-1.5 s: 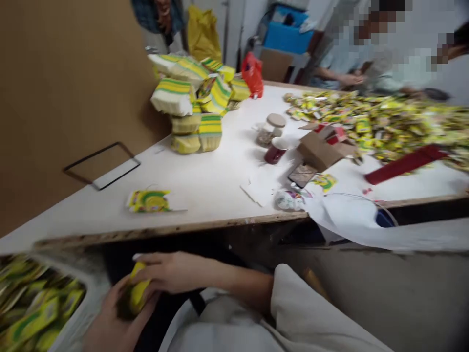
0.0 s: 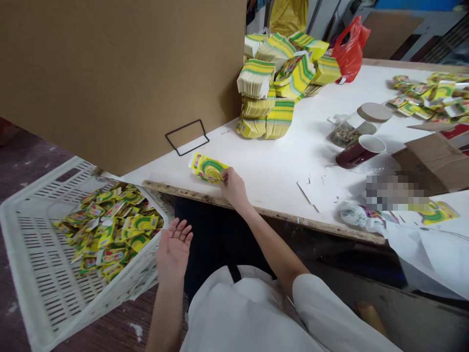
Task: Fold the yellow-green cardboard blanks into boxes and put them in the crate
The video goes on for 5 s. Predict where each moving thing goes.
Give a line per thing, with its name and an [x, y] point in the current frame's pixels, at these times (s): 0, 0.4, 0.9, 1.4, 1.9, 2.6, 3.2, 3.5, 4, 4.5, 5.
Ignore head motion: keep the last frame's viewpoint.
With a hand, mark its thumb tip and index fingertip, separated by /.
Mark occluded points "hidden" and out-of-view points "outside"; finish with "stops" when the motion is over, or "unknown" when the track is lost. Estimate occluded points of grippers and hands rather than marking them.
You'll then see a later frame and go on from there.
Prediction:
yellow-green cardboard box: [209, 168] [162, 236] [185, 225] [206, 240] [206, 233] [201, 236] [124, 228] hidden hidden hidden hidden
yellow-green cardboard box: hidden [211, 172] [211, 172] [211, 172] [211, 172] [211, 172] [211, 172] [212, 172] [211, 168] [159, 242] [179, 227]
left hand: [164, 226]/[177, 221] [141, 235]/[170, 226] [159, 230]/[173, 222] [215, 245]/[204, 230] [212, 240]/[200, 220] [207, 245]/[197, 228] [145, 236]/[142, 227] [165, 235]/[167, 229] [184, 227]/[191, 223] [135, 245]/[166, 232] [158, 232]/[169, 225]
right hand: [223, 182]/[221, 176] [183, 261]/[189, 238] [211, 221]/[208, 223] [208, 233]/[213, 202] [210, 226]/[214, 199] [209, 236]/[197, 225] [208, 216]/[207, 198] [221, 184]/[225, 176] [224, 180]/[222, 175] [179, 272]/[182, 244] [200, 228]/[193, 228]

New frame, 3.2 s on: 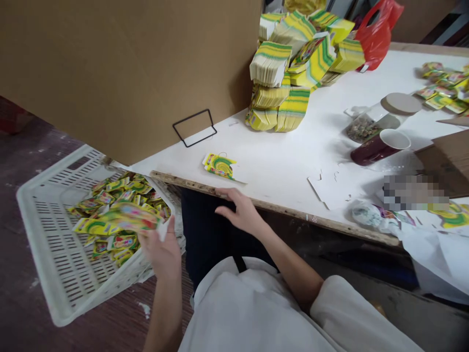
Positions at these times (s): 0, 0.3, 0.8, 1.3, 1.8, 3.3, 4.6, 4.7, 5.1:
yellow-green cardboard box: [219, 165] [219, 165] [218, 161] [168, 233] [187, 219] [211, 227] [148, 217] [101, 213] hidden
left hand: [153, 226]/[150, 217] [172, 225]/[174, 220] [191, 218]/[197, 215] [144, 234]/[174, 223] [166, 223]/[177, 216] [215, 234]/[207, 217] [175, 224]/[134, 214] [154, 224]/[85, 233] [176, 220]/[145, 212]
right hand: [215, 209]/[214, 191] [228, 177]/[231, 170] [231, 174]/[229, 168] [186, 262]/[190, 235] [207, 220]/[200, 220] [219, 227]/[206, 217] [210, 212]/[213, 191] [220, 188]/[221, 180] [228, 177]/[228, 173]

